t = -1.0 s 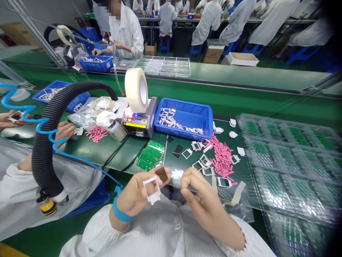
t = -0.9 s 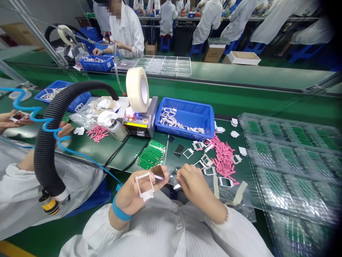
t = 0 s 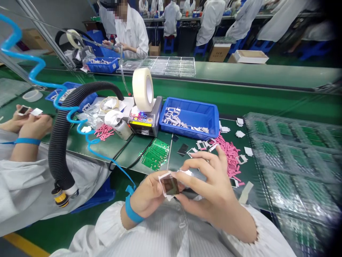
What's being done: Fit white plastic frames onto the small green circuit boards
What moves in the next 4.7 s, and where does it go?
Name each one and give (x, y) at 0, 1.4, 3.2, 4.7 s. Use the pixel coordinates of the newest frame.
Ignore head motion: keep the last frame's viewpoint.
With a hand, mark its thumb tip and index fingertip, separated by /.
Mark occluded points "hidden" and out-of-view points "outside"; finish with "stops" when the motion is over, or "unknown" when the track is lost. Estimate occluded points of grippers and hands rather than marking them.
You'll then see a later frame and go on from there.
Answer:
white plastic frame: (168, 186) (174, 182) hidden (195, 205)
left hand: (163, 185)/(179, 180) (169, 178)/(178, 173) unknown
right hand: (179, 186)/(173, 179) (239, 148)/(242, 146) (185, 180)/(185, 182) (202, 212)/(198, 215)

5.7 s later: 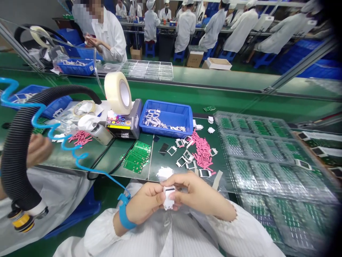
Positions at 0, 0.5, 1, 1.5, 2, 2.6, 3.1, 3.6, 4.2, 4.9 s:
white plastic frame: (169, 198) (163, 192) (164, 187) (158, 182) (156, 179) (154, 185) (156, 185) (155, 183) (154, 189) (122, 175)
white backlight plate: (169, 198) (163, 193) (164, 188) (158, 183) (156, 180) (155, 185) (156, 187) (155, 184) (154, 189) hidden
pink connector strip: hidden hidden hidden hidden (201, 149) (181, 160) (151, 176) (154, 173) (160, 181) hidden
left hand: (168, 194)/(178, 199) (160, 191)/(171, 183) (159, 186)/(170, 176) (154, 178)/(165, 172) (151, 174)/(163, 171) (150, 183)/(162, 174) (152, 179)/(164, 182) (151, 179)/(164, 180) (149, 176)/(168, 179) (117, 183)/(120, 172)
right hand: (167, 195)/(159, 189) (192, 158)/(189, 157) (196, 154)/(195, 156) (201, 154)/(198, 154) (201, 150)/(199, 151) (162, 172)/(157, 177) (152, 175)/(152, 174) (154, 173)/(149, 175) (159, 194)/(148, 177) (122, 164)/(125, 161)

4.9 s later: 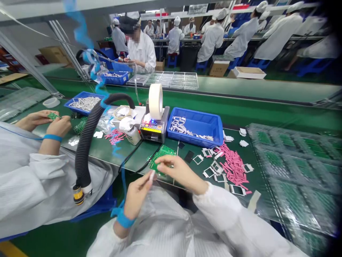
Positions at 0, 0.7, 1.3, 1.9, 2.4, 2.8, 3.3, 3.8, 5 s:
white plastic frame: (152, 176) (92, 197) (172, 176) (176, 173) (172, 170) (169, 170) (151, 174) (138, 176) hidden
small dark LCD panel: hidden (92, 197) (173, 177) (176, 173) (172, 170) (169, 170) (151, 174) (138, 176) hidden
small green circuit board: (158, 168) (158, 168) (158, 168) (158, 168) (158, 168) (158, 168) (158, 168) (159, 169) (182, 193)
left hand: (148, 182)/(150, 172) (91, 198)/(90, 189) (171, 178)/(172, 167) (175, 175)/(174, 164) (171, 171)/(170, 162) (168, 171)/(167, 162) (164, 171)/(164, 164) (136, 175)/(139, 172) (177, 185)/(188, 189)
right hand: (157, 165)/(158, 162) (157, 136)/(156, 139) (176, 186)/(177, 194) (185, 167)/(183, 173) (180, 165)/(180, 169) (175, 167)/(176, 173) (162, 185)/(159, 167) (162, 171)/(166, 167) (182, 170)/(182, 173)

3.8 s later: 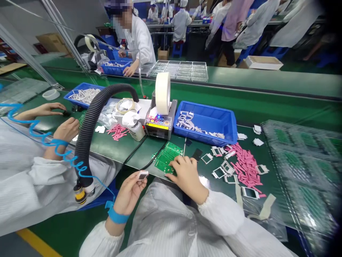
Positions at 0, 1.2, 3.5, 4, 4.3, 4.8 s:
small green circuit board: (165, 167) (200, 202) hidden hidden hidden hidden
green circuit board with framed display: hidden hidden hidden outside outside (226, 185)
left hand: (141, 175)/(144, 171) (189, 192)/(201, 196) unknown
right hand: (168, 170)/(172, 166) (195, 175)/(195, 179) outside outside outside (227, 191)/(226, 183)

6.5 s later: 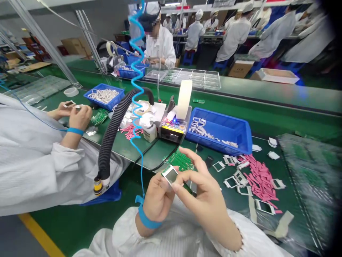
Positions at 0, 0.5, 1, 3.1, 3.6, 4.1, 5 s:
green circuit board with framed display: (174, 179) (180, 188) (180, 187) (249, 121) (255, 125) (313, 125) hidden
left hand: (165, 176)/(176, 168) (170, 180)/(180, 171) (168, 179)/(178, 171) unknown
right hand: (173, 182)/(175, 190) (182, 173)/(185, 183) (179, 171)/(182, 179) (250, 118)/(252, 116) (261, 120)/(264, 118) (325, 127)/(313, 126) (262, 170)/(252, 169)

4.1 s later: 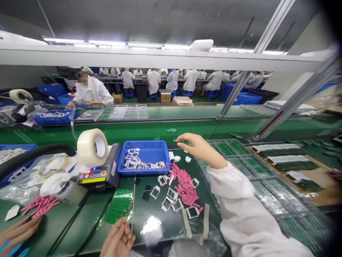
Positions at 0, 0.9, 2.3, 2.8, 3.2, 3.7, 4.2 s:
white plastic frame: hidden (173, 181) outside outside outside outside outside
small dark LCD panel: (146, 193) (146, 193) (148, 197) (121, 216) (104, 247) outside outside
right hand: (179, 141)/(177, 140) (172, 180)/(170, 182) (145, 204)/(145, 199) (111, 236)/(113, 224) outside outside outside/(129, 249)

